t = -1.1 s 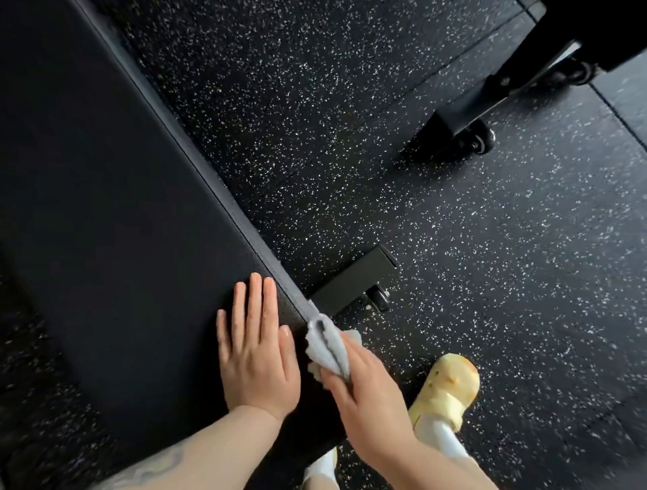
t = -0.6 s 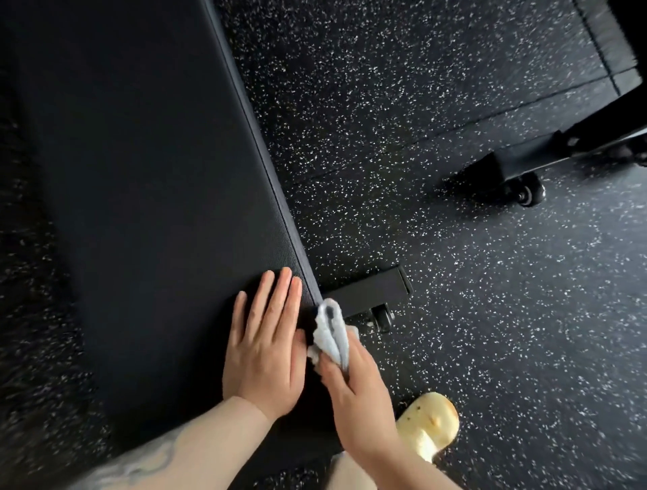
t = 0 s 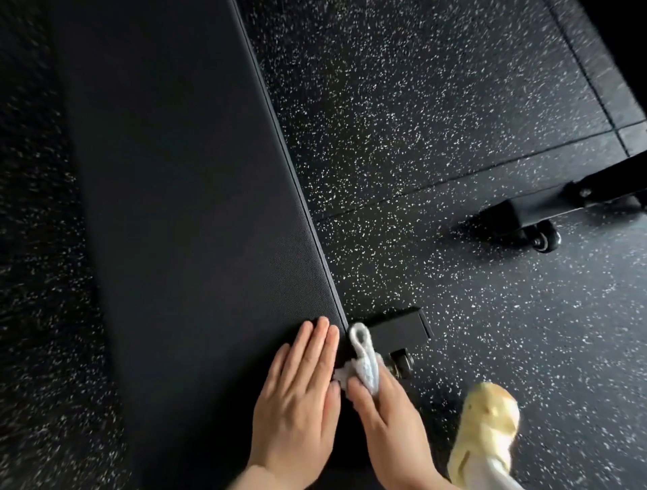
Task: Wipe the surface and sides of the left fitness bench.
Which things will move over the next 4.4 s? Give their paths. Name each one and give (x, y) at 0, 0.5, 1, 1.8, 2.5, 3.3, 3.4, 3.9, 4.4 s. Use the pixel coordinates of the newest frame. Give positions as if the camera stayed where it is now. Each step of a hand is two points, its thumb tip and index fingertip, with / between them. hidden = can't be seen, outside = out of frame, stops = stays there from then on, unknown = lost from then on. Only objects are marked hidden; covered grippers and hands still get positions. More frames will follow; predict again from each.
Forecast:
small gray towel: (360, 362) (330, 270) (328, 284) (272, 120) (269, 116) (247, 55) (235, 16) outside outside
left hand: (334, 381)/(331, 329) (295, 247)/(281, 208) (274, 230)/(253, 190) (228, 147)/(203, 125) (230, 151)/(205, 130) (228, 143)/(202, 121) (231, 138)/(206, 118) (194, 12)/outside (195, 11)/(162, 1)
right hand: (352, 381)/(348, 339) (314, 283)/(307, 273) (313, 300)/(317, 260) (261, 125)/(271, 129) (252, 123)/(276, 113) (229, 54)/(245, 65) (223, 15)/(240, 30) outside (219, 5)/outside

